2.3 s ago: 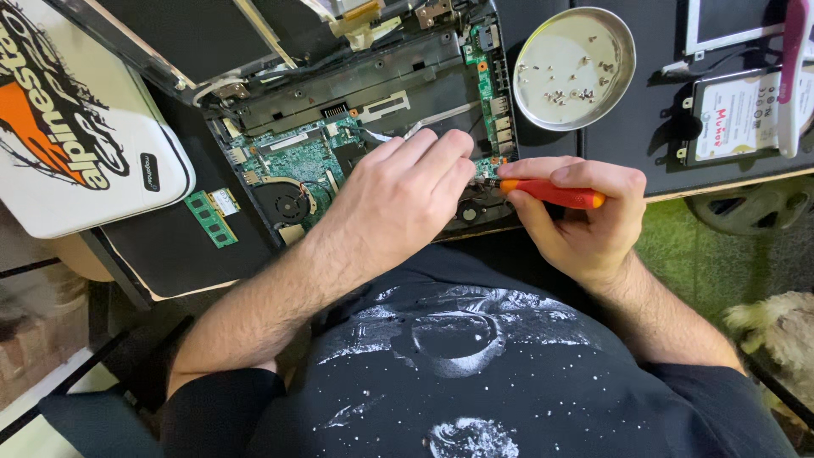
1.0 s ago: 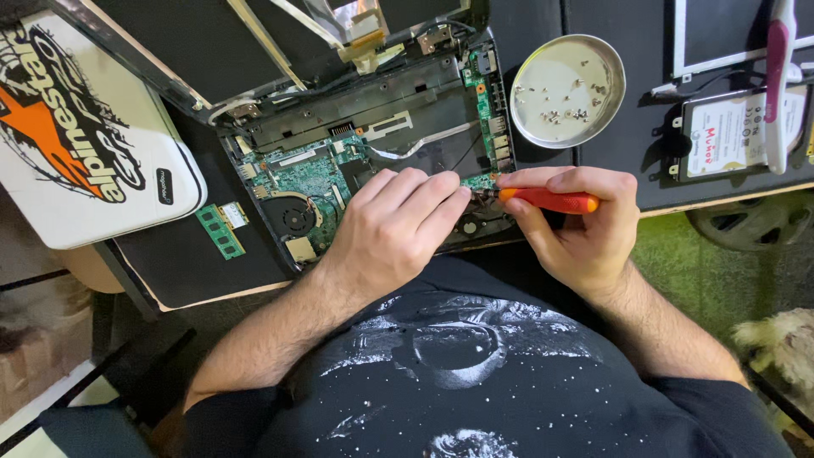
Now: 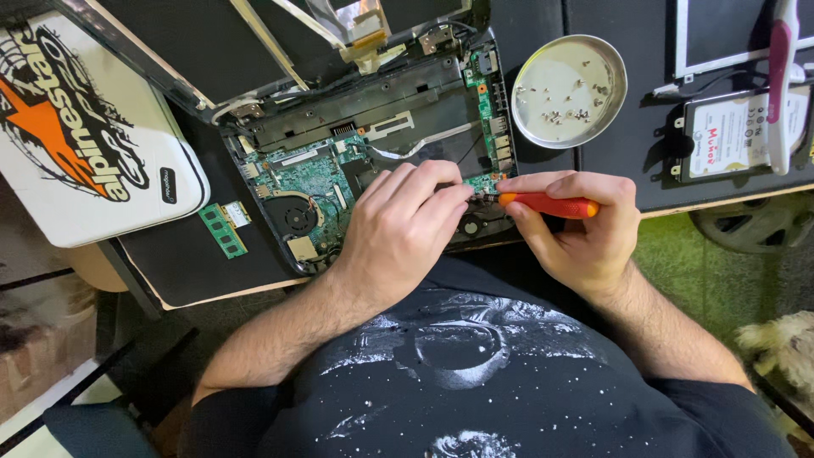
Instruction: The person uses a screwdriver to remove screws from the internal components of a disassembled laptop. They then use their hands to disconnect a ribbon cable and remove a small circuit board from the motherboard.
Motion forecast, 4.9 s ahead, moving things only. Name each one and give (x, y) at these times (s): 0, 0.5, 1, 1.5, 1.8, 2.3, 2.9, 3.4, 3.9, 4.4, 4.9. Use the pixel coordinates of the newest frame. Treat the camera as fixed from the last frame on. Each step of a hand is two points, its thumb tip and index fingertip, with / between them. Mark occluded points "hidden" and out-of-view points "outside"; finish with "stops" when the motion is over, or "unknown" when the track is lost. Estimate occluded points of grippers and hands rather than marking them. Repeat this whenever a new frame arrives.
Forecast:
red-orange screwdriver: (544, 204) (544, 201) (547, 193) (559, 193) (557, 192) (550, 194) (543, 212) (548, 211) (542, 214) (568, 212) (557, 211)
left hand: (466, 195)/(461, 190) (461, 199)/(458, 193) (456, 183)/(454, 194) (459, 175)/(456, 190) (468, 175)/(461, 189) (470, 201)/(461, 196) (467, 189)/(458, 200) (469, 190)/(459, 198) stops
right hand: (512, 204)/(565, 190) (513, 203)/(563, 188) (513, 196)/(565, 180) (528, 188)/(580, 179) (527, 186)/(578, 177) (515, 192)/(568, 183) (515, 205)/(562, 208) (520, 207)/(571, 205) (516, 206)/(563, 212) (539, 200)/(585, 206) (522, 201)/(567, 207)

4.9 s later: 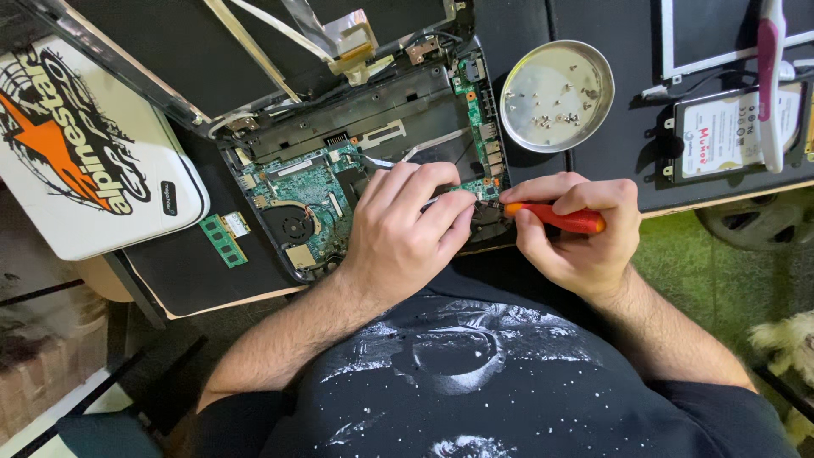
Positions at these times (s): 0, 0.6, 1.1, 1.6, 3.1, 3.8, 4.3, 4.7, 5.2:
red-orange screwdriver: (549, 215) (553, 217) (543, 224) (540, 231) stops
left hand: (466, 195)/(463, 201) (469, 193)/(466, 198) (468, 197)/(467, 202) (459, 189)/(461, 203) (463, 190)/(465, 205) (466, 191)/(467, 203) (467, 202)/(470, 202) (467, 212)/(470, 201) (476, 202)/(472, 198)
right hand: (515, 206)/(558, 211) (521, 207)/(566, 218) (506, 212)/(552, 229) (506, 220)/(556, 252) (508, 221)/(558, 251) (505, 219)/(551, 252) stops

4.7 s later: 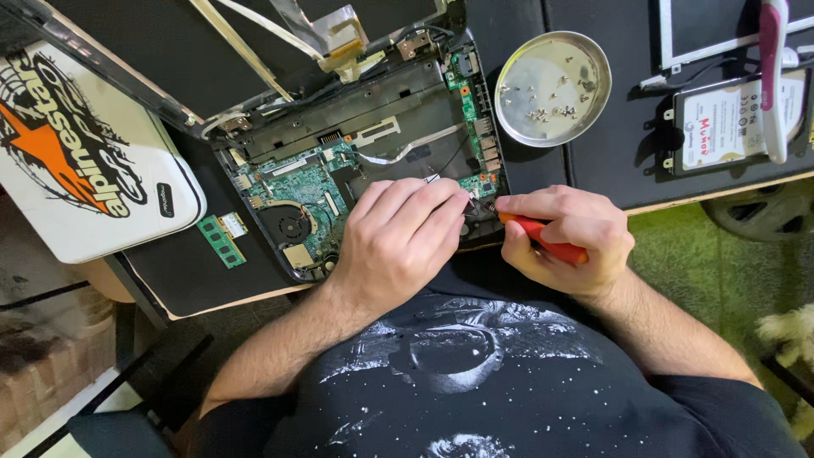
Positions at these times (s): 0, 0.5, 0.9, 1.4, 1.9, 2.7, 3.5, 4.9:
right hand: (501, 215)/(550, 251) (501, 215)/(550, 252) (501, 215)/(548, 251) (494, 214)/(539, 239) (507, 224)/(554, 254) (505, 222)/(552, 252) (498, 226)/(551, 255) (495, 233)/(539, 257)

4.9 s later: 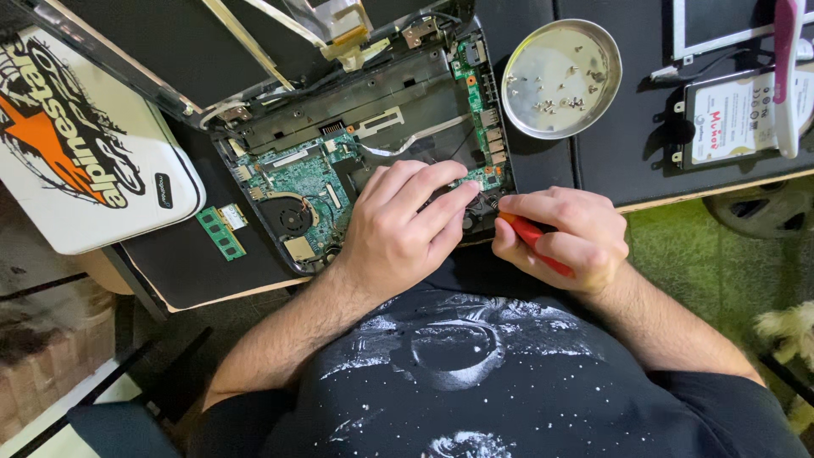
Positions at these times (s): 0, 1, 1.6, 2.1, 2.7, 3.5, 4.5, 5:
red-orange screwdriver: (529, 235) (583, 239) (592, 227) (644, 193) (551, 218) (574, 189) stops
left hand: (459, 197)/(477, 187) (475, 212)/(488, 185) (483, 232)/(481, 199) (407, 220)/(384, 223) (329, 269)/(320, 282) (231, 228)/(206, 220) (243, 230)/(182, 216) (239, 226)/(182, 216)
right hand: (499, 227)/(543, 251) (534, 230)/(617, 241) (557, 217)/(626, 219) (628, 175)/(696, 179) (509, 225)/(516, 197) (519, 207)/(538, 181) (516, 214)/(539, 184) (511, 215)/(536, 187)

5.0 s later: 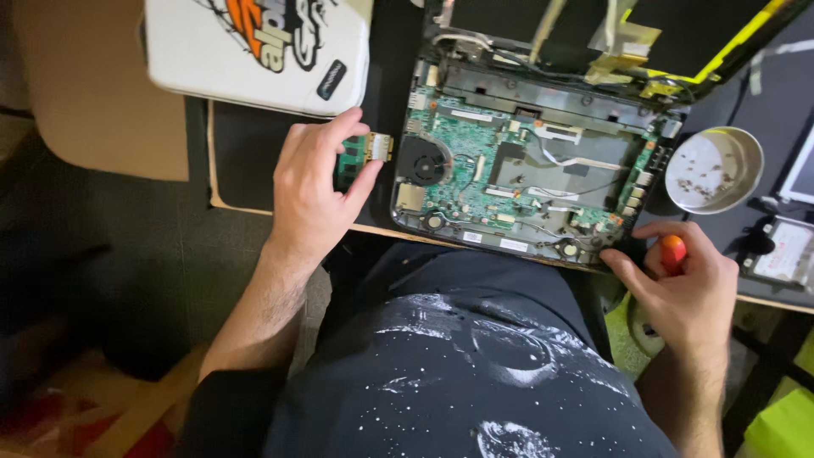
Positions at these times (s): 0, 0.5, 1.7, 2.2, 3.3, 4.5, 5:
red-orange screwdriver: (672, 252) (658, 252) (666, 261) (666, 260) (668, 260) (686, 243) (714, 232)
left hand: (378, 153)/(358, 116) (510, 224)/(473, 230) (545, 176)/(540, 182) (546, 181)/(535, 180) (543, 222)/(573, 204) (483, 218)/(444, 236) (509, 226)/(452, 237)
right hand: (606, 251)/(638, 237) (608, 249)/(631, 238) (624, 254)/(636, 235) (624, 252)/(636, 235) (624, 251)/(638, 235) (702, 237)/(694, 232) (656, 247)/(651, 250)

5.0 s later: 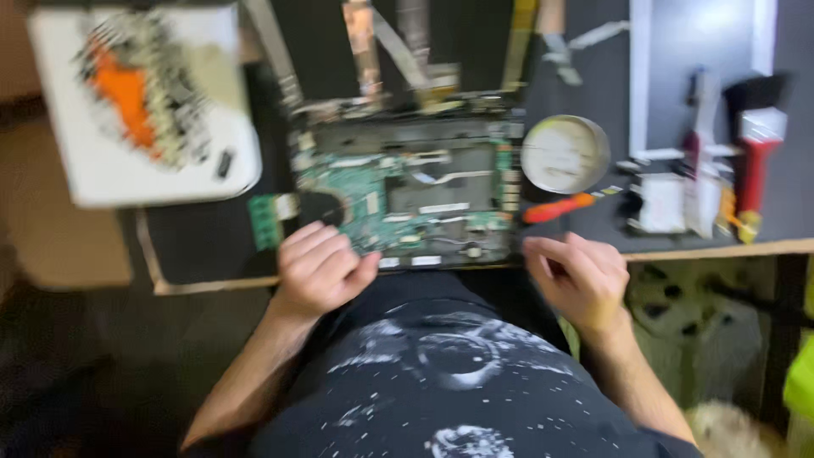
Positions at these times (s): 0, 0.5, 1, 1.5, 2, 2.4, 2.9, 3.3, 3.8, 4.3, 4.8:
pink and white toothbrush: (703, 150) (703, 150) (703, 150) (703, 150) (703, 150) (703, 150) (703, 150) (703, 150) (678, 141) (664, 167) (658, 163)
black cable with white connector: (666, 162) (666, 162) (666, 162) (666, 162) (666, 162) (666, 162) (666, 162) (638, 184) (646, 187) (720, 253) (473, 272)
left hand: (379, 256)/(341, 277) (307, 225)/(316, 228) (297, 227)/(281, 205) (284, 225)/(288, 205) (379, 261)/(371, 263) (382, 254)/(373, 257) (379, 261)/(368, 265) (373, 261)/(362, 266) (374, 259)/(362, 263) (374, 258)/(363, 264) (459, 270)/(449, 262)
right hand: (534, 243)/(531, 246) (484, 264)/(497, 276) (466, 248)/(488, 262) (468, 256)/(484, 265) (474, 258)/(476, 266) (544, 247)/(545, 248) (626, 197)/(638, 192) (623, 181)/(626, 175) (651, 187)/(650, 187) (734, 252)/(698, 254) (459, 268)/(468, 258)

